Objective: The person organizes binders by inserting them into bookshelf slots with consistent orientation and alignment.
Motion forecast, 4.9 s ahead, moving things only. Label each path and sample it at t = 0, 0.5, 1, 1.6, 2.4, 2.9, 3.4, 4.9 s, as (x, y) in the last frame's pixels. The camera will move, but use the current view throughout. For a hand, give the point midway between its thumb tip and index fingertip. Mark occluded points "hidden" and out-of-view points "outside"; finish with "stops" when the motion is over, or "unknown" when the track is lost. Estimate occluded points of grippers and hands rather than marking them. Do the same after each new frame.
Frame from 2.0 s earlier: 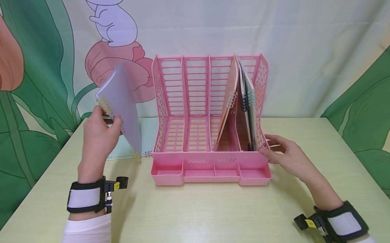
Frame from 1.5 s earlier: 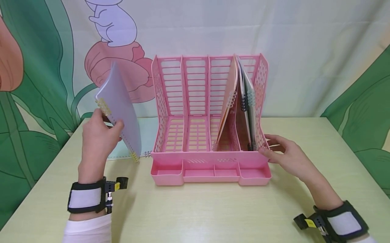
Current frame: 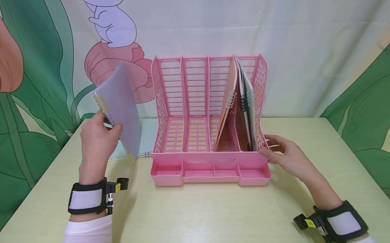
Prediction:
lavender spiral notebook with yellow rings: (121, 107) (120, 105) (119, 102) (117, 99) (115, 94) (113, 90) (111, 86) (116, 81)
left hand: (121, 118) (119, 116) (117, 113) (117, 110) (117, 108) (117, 106) (116, 105) (123, 107)

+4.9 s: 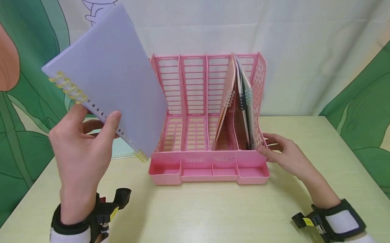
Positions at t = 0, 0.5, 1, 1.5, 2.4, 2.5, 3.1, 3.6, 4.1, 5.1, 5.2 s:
lavender spiral notebook with yellow rings: (113, 80) (124, 79) (140, 79) (159, 77) (179, 76) (181, 77) (183, 77) (185, 79) (184, 81) (184, 85) (183, 85)
left hand: (120, 106) (128, 107) (140, 106) (156, 104) (174, 97) (176, 98) (179, 97) (179, 95) stops

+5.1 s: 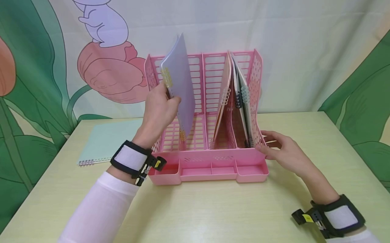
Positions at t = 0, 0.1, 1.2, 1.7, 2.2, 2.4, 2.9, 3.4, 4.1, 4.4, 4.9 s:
lavender spiral notebook with yellow rings: (180, 84) (180, 85) (183, 88) (185, 90) (185, 91) (186, 93) (188, 95) (192, 97) (197, 99) stops
left hand: (175, 93) (175, 93) (177, 97) (181, 98) (182, 101) (183, 103) (183, 106) (185, 109) (193, 114) (192, 116) (184, 117)

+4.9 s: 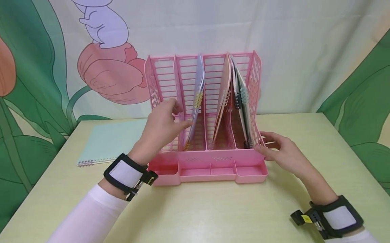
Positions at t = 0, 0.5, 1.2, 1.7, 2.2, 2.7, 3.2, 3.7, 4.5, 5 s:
left hand: (184, 118) (163, 114) (138, 118) (133, 124) (137, 133) (138, 139) (141, 144) (143, 148) stops

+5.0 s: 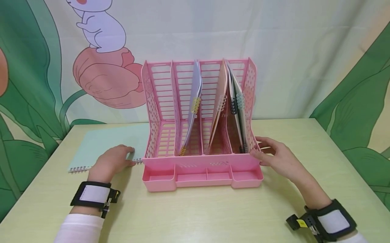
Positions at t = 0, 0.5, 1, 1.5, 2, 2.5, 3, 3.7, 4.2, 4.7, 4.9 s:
mint green spiral notebook: (111, 142) (111, 143) (111, 142) (111, 141) (109, 141) (108, 141) (106, 140) (105, 138) (108, 134) (115, 131) (117, 128)
left hand: (138, 155) (137, 154) (135, 153) (134, 152) (129, 150) (128, 149) (127, 148) (123, 146) (120, 143) (118, 139) (117, 137)

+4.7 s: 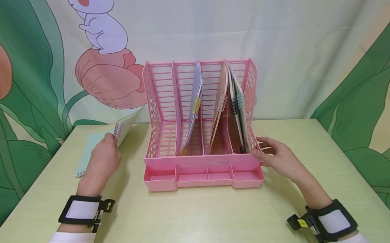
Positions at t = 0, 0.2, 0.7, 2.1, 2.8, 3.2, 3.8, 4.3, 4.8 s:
mint green spiral notebook: (116, 131) (118, 128) (120, 125) (117, 119) (115, 116) (114, 115) (112, 114) (110, 114) (107, 114)
left hand: (119, 139) (118, 137) (117, 134) (112, 128) (109, 127) (107, 127) (106, 127) (103, 128) (102, 131)

